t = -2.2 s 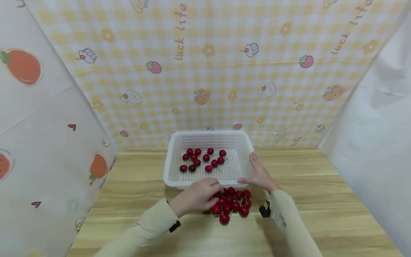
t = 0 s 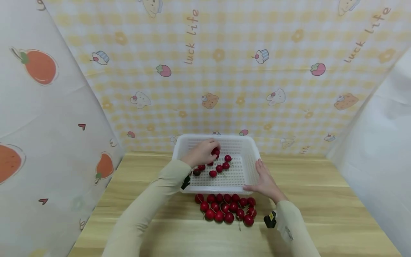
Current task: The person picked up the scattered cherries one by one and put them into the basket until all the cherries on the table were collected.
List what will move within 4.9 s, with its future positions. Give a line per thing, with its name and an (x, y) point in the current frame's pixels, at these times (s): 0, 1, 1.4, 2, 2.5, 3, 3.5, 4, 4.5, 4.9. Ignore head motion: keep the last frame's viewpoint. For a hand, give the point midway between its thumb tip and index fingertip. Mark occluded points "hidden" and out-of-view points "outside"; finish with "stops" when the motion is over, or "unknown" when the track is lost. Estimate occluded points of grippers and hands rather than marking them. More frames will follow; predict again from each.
red cherry: (216, 151) (214, 150) (215, 151) (206, 166) (197, 181) stops
left hand: (217, 153) (214, 154) (213, 157) (212, 158) (212, 157) (217, 178) (220, 219) (218, 219) (218, 221) (223, 219)

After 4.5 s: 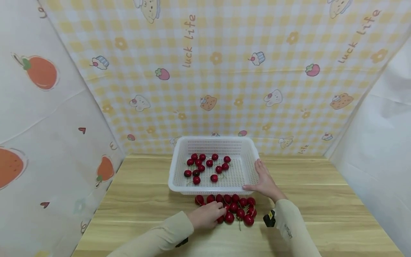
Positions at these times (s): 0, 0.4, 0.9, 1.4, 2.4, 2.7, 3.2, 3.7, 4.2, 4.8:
red cherry: (221, 218) (224, 216) (228, 209) (218, 160) (214, 153) (211, 156) (207, 161) stops
left hand: (219, 221) (223, 219) (228, 211) (217, 162) (211, 156) (211, 157) (214, 154) (217, 161) (209, 211) (209, 220)

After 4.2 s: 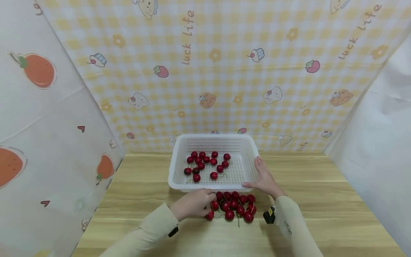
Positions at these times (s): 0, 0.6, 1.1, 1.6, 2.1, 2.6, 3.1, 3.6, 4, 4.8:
red cherry: (210, 215) (210, 215) (212, 214) (219, 197) (213, 148) (213, 144) (212, 148) (210, 170) stops
left hand: (209, 208) (209, 217) (212, 217) (219, 200) (212, 150) (211, 150) (210, 153) (211, 148) (211, 165) (199, 208)

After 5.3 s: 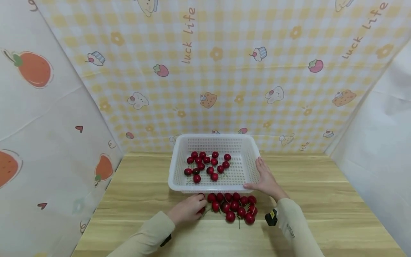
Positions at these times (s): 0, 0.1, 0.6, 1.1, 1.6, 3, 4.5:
red cherry: (202, 210) (204, 210) (215, 176) (218, 147) (219, 151) (222, 161) (222, 161)
left hand: (201, 213) (203, 215) (215, 182) (219, 150) (218, 154) (209, 178) (203, 203)

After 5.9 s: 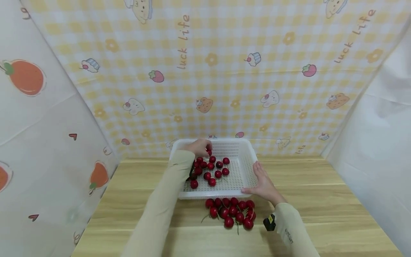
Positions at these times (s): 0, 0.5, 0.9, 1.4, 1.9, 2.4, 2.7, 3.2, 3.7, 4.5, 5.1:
red cherry: (209, 151) (208, 153) (206, 161) stops
red cherry: (218, 202) (218, 202) (218, 202) (218, 202) (218, 202) (218, 202) (218, 203) (215, 178) (212, 153) (215, 156) (215, 172)
left hand: (207, 155) (207, 159) (207, 155) (211, 169) (215, 215) (215, 217) (216, 217) (220, 216) (213, 156) (212, 160) (218, 164)

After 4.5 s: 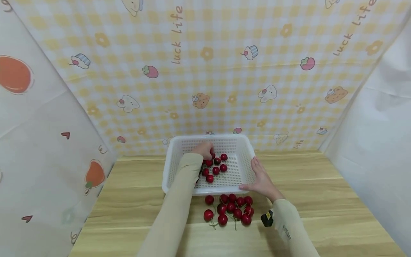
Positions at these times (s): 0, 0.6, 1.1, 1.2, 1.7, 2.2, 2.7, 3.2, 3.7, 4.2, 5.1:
red cherry: (212, 153) (212, 170) stops
red cherry: (208, 215) (208, 215) (208, 215) (208, 215) (208, 219) (210, 220) (220, 204) (224, 163) (228, 153) (227, 158) (231, 163)
left hand: (209, 158) (216, 161) (212, 201) (212, 211) (207, 221) (209, 223) (222, 208) (224, 169) (226, 160) (225, 162) (227, 190)

